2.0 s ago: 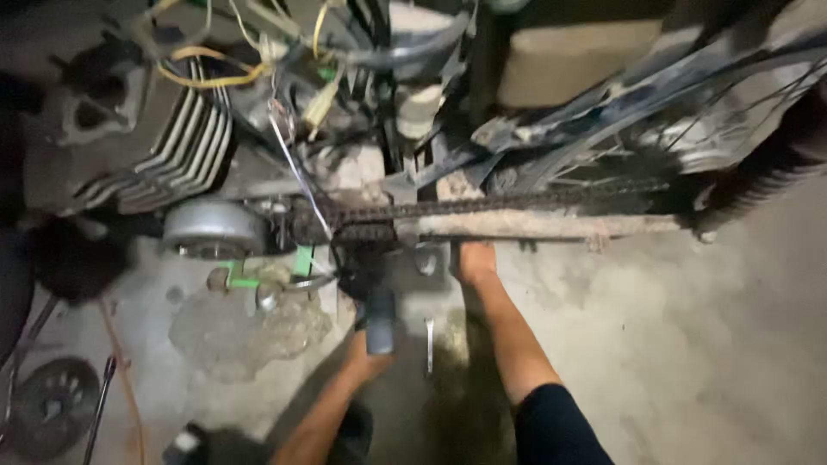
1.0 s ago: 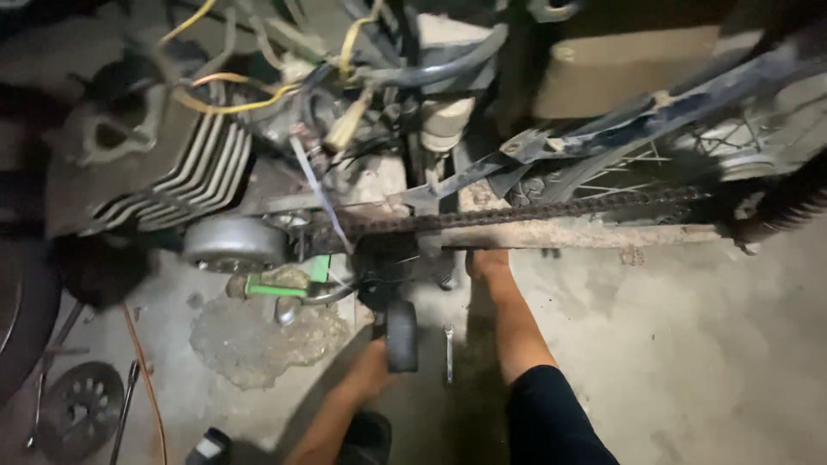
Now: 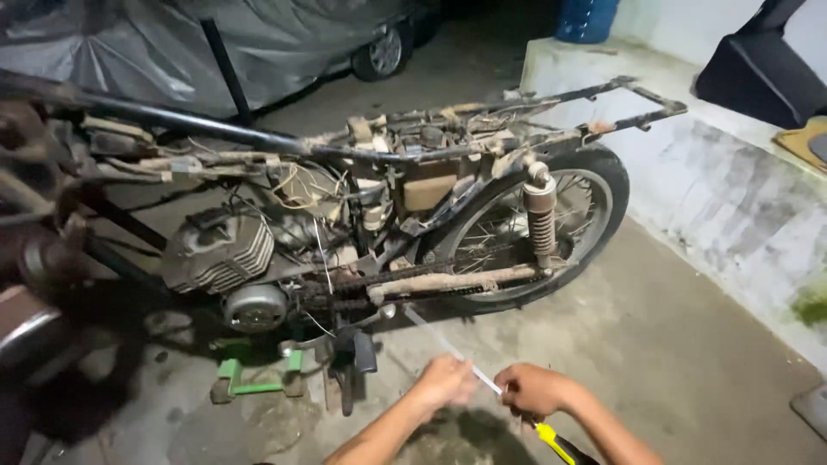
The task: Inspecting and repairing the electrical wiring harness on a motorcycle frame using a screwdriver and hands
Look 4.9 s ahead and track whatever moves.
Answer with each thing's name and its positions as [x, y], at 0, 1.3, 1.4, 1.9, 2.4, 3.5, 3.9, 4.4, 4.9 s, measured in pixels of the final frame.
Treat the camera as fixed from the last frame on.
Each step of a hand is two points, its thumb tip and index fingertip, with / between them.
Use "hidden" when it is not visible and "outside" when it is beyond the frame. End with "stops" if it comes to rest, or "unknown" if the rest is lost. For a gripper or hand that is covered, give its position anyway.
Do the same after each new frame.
long screwdriver with yellow and black handle: [498, 390] [481, 307] [474, 304] [456, 293] [447, 288] [437, 286] [439, 289] [432, 280] [430, 269]
left hand: [472, 360]/[473, 370] [425, 221]/[424, 210] [416, 217]/[407, 199] [402, 204]/[386, 191] [398, 201]/[382, 191] [395, 201]/[384, 195] [417, 220]/[392, 206] [405, 208]/[391, 193] [410, 205]/[400, 195]
right hand: [505, 401]/[508, 405] [520, 388]/[512, 350] [515, 380]/[505, 346] [495, 349]/[474, 325] [477, 334]/[455, 317] [455, 321]/[434, 306] [453, 315]/[423, 311] [443, 307]/[428, 286] [431, 299]/[423, 291]

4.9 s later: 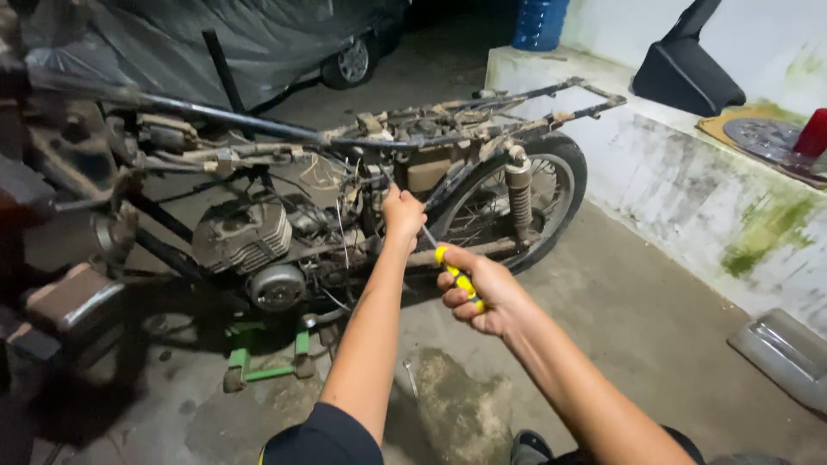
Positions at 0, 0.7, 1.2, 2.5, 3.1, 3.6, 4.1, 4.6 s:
left hand: [407, 193]/[396, 186] [437, 219]/[408, 210] [483, 349]/[487, 314] [479, 321]/[495, 292] [497, 314]/[503, 275] [487, 336]/[500, 271] [411, 191]/[411, 195] [403, 191]/[409, 194]
right hand: [444, 256]/[435, 253] [450, 265]/[440, 271] [451, 245]/[445, 246] [505, 310]/[503, 317] [465, 277]/[464, 288] [444, 237]/[444, 248] [466, 248]/[446, 262] [454, 304]/[462, 272]

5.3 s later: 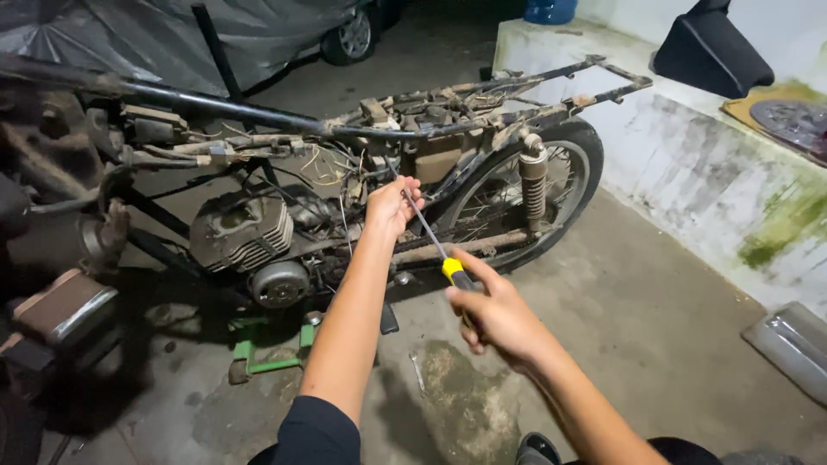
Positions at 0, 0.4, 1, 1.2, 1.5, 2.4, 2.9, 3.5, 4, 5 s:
right hand: [449, 294]/[457, 253] [446, 294]/[444, 256] [454, 263]/[442, 245] [446, 290]/[441, 250] [461, 287]/[445, 300] [446, 273]/[446, 260] [444, 292]/[445, 274] [448, 310]/[432, 262] [441, 300]/[434, 281] [463, 304]/[452, 262]

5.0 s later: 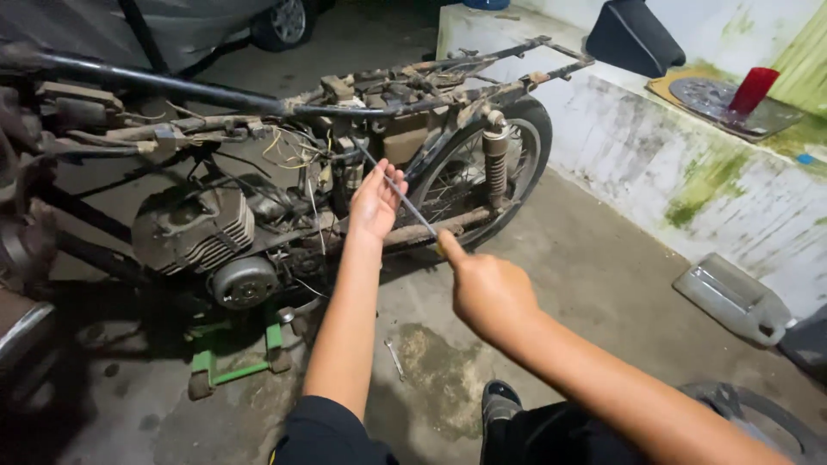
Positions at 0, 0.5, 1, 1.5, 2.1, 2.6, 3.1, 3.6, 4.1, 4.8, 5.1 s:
long screwdriver with yellow and black handle: [428, 227] [433, 227] [432, 232] [435, 224] [429, 237] [435, 232] [449, 227] [435, 232] [427, 235] [417, 252] [413, 246]
left hand: [379, 166]/[386, 161] [382, 167]/[389, 162] [378, 165]/[387, 161] [378, 166]/[388, 162] [383, 172]/[384, 165] [388, 175]/[385, 165] [394, 177]/[393, 166] [385, 175]/[387, 166] [379, 168]/[388, 170] [386, 181]/[387, 179] [347, 147]/[345, 142]
right hand: [463, 279]/[446, 239] [457, 255]/[437, 238] [465, 272]/[454, 268] [474, 280]/[455, 240] [453, 260]/[441, 245] [467, 275]/[467, 254] [491, 264]/[459, 241] [478, 271]/[462, 271] [458, 278]/[453, 258] [389, 212]/[382, 221] [389, 213]/[378, 217]

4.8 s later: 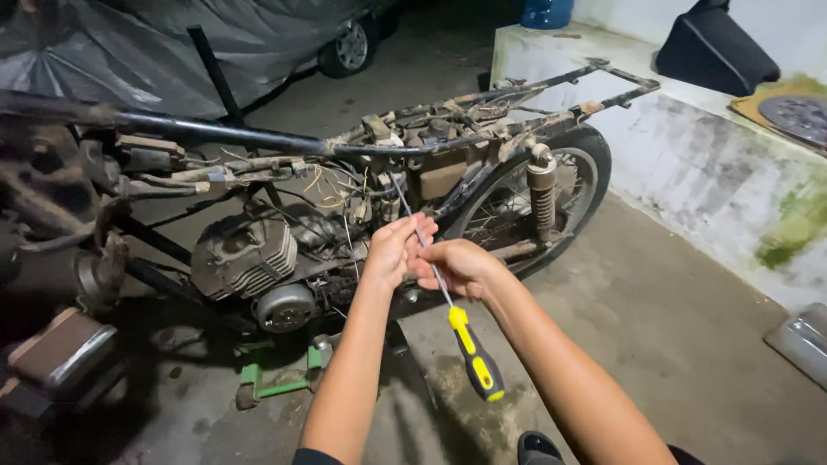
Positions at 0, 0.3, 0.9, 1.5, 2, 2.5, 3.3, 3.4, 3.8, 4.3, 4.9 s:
long screwdriver with yellow and black handle: [445, 289] [440, 283] [457, 276] [470, 296] [488, 293] [437, 190] [399, 185] [400, 188] [403, 216] [311, 323] outside
left hand: [417, 215]/[419, 212] [379, 181]/[378, 176] [380, 169]/[385, 177] [385, 183]/[388, 169] [391, 179]/[392, 171] [393, 187]/[396, 174] [385, 180]/[390, 176] [384, 179]/[392, 174] [357, 240]/[369, 230] [197, 397]/[204, 391] outside
right hand: [416, 249]/[409, 257] [415, 250]/[405, 253] [425, 240]/[414, 246] [434, 258]/[423, 263] [450, 262]/[442, 268] [407, 200]/[410, 188] [392, 189]/[395, 184] [390, 192]/[394, 187] [364, 242]/[365, 241] [299, 339]/[310, 348] outside

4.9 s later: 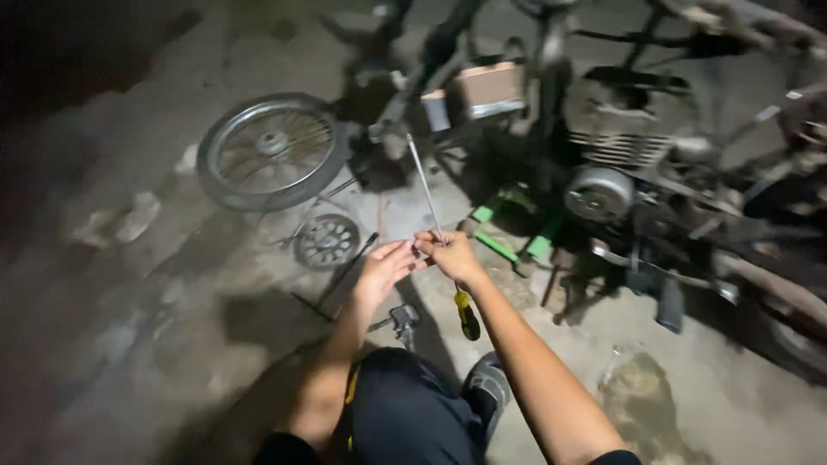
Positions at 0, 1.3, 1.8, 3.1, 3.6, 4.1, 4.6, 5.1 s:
long screwdriver with yellow and black handle: [443, 242] [639, 343] [731, 334] [701, 326] stops
left hand: [412, 241]/[409, 241] [632, 268]/[607, 246] [756, 279]/[747, 275] [778, 161]/[763, 147] [789, 166]/[800, 153] [808, 142]/[824, 140] [804, 139]/[811, 137] [809, 159]/[804, 132]
right hand: [415, 242]/[415, 237] [619, 301]/[607, 332] [723, 328]/[707, 339] outside [826, 180]/outside outside outside [825, 184]/outside

